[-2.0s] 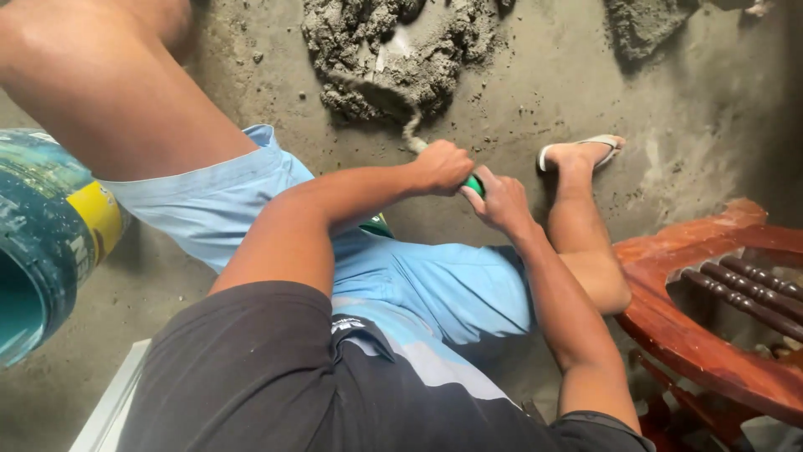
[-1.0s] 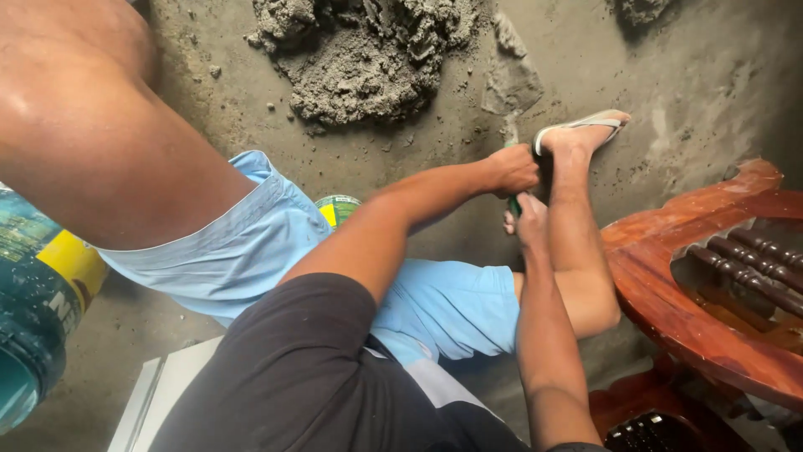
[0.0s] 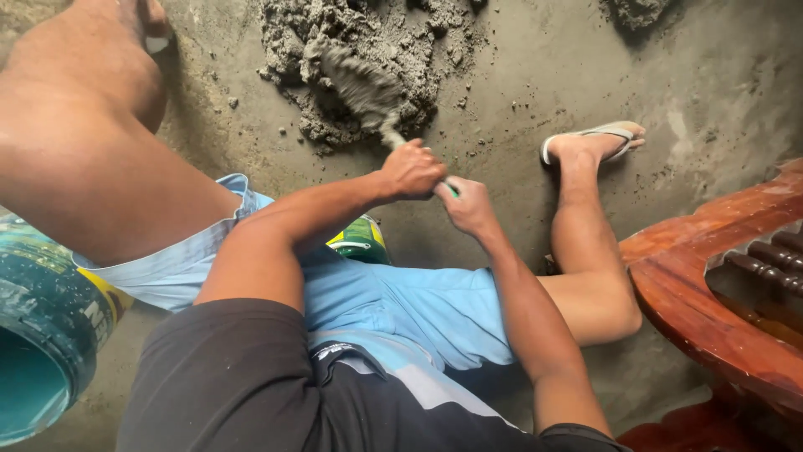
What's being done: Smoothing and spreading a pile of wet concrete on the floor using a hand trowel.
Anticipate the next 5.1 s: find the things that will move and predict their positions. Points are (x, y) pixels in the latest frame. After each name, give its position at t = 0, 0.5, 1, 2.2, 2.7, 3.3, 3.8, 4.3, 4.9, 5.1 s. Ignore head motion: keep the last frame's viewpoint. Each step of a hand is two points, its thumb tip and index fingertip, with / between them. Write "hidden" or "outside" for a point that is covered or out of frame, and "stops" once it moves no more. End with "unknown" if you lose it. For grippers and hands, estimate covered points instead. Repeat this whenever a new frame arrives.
green-handled hand trowel: (386, 126) (419, 113) (415, 112) (370, 68) (360, 82) (319, 73) (473, 79) (403, 93) (396, 83) (381, 114)
left hand: (437, 172)/(428, 176) (461, 160)/(451, 164) (461, 156)/(454, 155) (421, 118)/(413, 118) (397, 143)/(390, 131) (359, 128)/(351, 127) (479, 137)/(473, 137) (404, 153)/(393, 145) (401, 139)/(403, 136) (395, 165)/(389, 163)
right hand: (440, 183)/(448, 198) (465, 167)/(477, 186) (464, 167)/(480, 171) (418, 131)/(432, 151) (397, 142)/(398, 163) (363, 140)/(363, 163) (477, 157)/(464, 169) (421, 150)/(405, 173) (423, 140)/(408, 164) (416, 165)/(401, 193)

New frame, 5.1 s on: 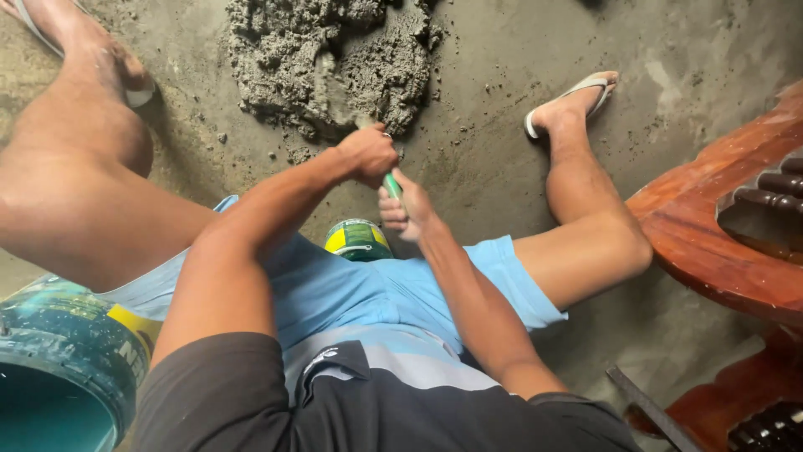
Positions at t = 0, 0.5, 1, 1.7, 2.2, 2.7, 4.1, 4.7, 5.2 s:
green-handled hand trowel: (359, 118) (375, 114) (503, 11) (357, 12) (465, 68) (358, 40) (430, 119) (510, 44) (415, 91)
left hand: (380, 165)/(375, 164) (385, 164)/(383, 160) (524, 72)/(523, 66) (415, 46)/(412, 41) (497, 119)/(492, 115) (407, 66)/(405, 65) (454, 178)/(450, 171) (358, 118)/(368, 105) (263, 67)/(263, 68)
right hand: (399, 161)/(388, 189) (403, 159)/(393, 187) (580, 60)/(563, 64) (430, 66)/(436, 65) (493, 148)/(494, 137) (413, 104)/(415, 94) (442, 197)/(453, 199) (499, 118)/(508, 120) (477, 150)/(481, 139)

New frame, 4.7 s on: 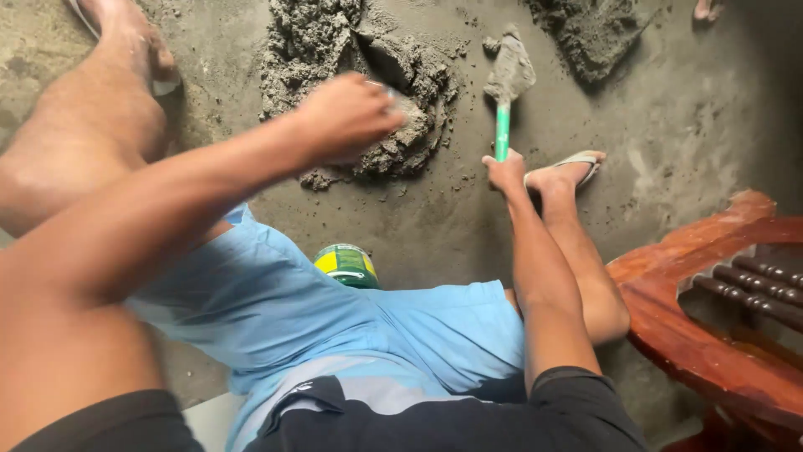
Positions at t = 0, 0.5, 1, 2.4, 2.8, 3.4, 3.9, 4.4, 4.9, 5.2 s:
green-handled hand trowel: (504, 98) (421, 119) (498, 17) outside outside outside (431, 47) (320, 55) (400, 121) (320, 64)
left hand: (375, 128)/(387, 117) (310, 55)/(308, 57) unknown
right hand: (488, 160)/(495, 163) (471, 181)/(476, 172) (523, 86)/(529, 72) outside outside outside (443, 108)/(456, 119) (353, 100)/(336, 121) (412, 155)/(398, 178) (341, 108)/(329, 132)

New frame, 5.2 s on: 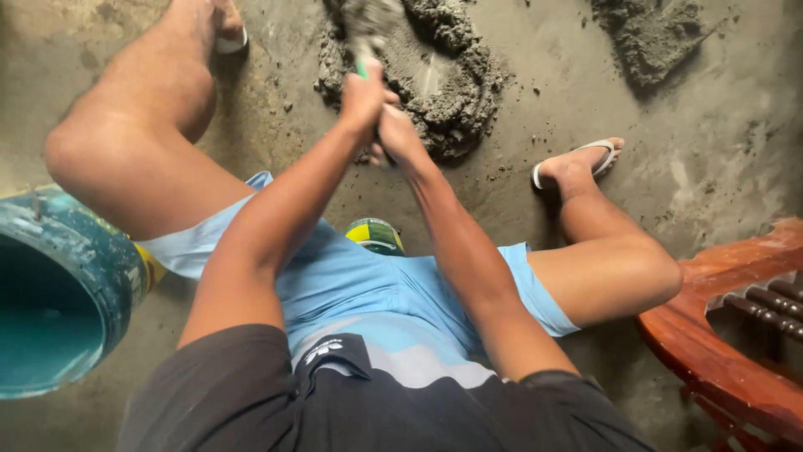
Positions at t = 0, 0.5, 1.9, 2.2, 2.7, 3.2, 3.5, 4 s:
green-handled hand trowel: (364, 58) (425, 100) (384, 126) (488, 113) (410, 119) (457, 145) (452, 173) (453, 181)
left hand: (375, 67)/(385, 82) (438, 132)/(429, 132) (402, 153)/(394, 150) (497, 132)/(492, 139) (421, 124)/(405, 137) (456, 178)/(437, 177) (431, 199)/(416, 192) (412, 216)/(405, 209)
right hand: (378, 99)/(365, 122) (424, 150)/(416, 156) (396, 177)/(392, 194) (485, 155)/(469, 175) (417, 162)/(404, 184) (432, 197)/(420, 203) (453, 171)/(434, 178) (434, 171)/(428, 187)

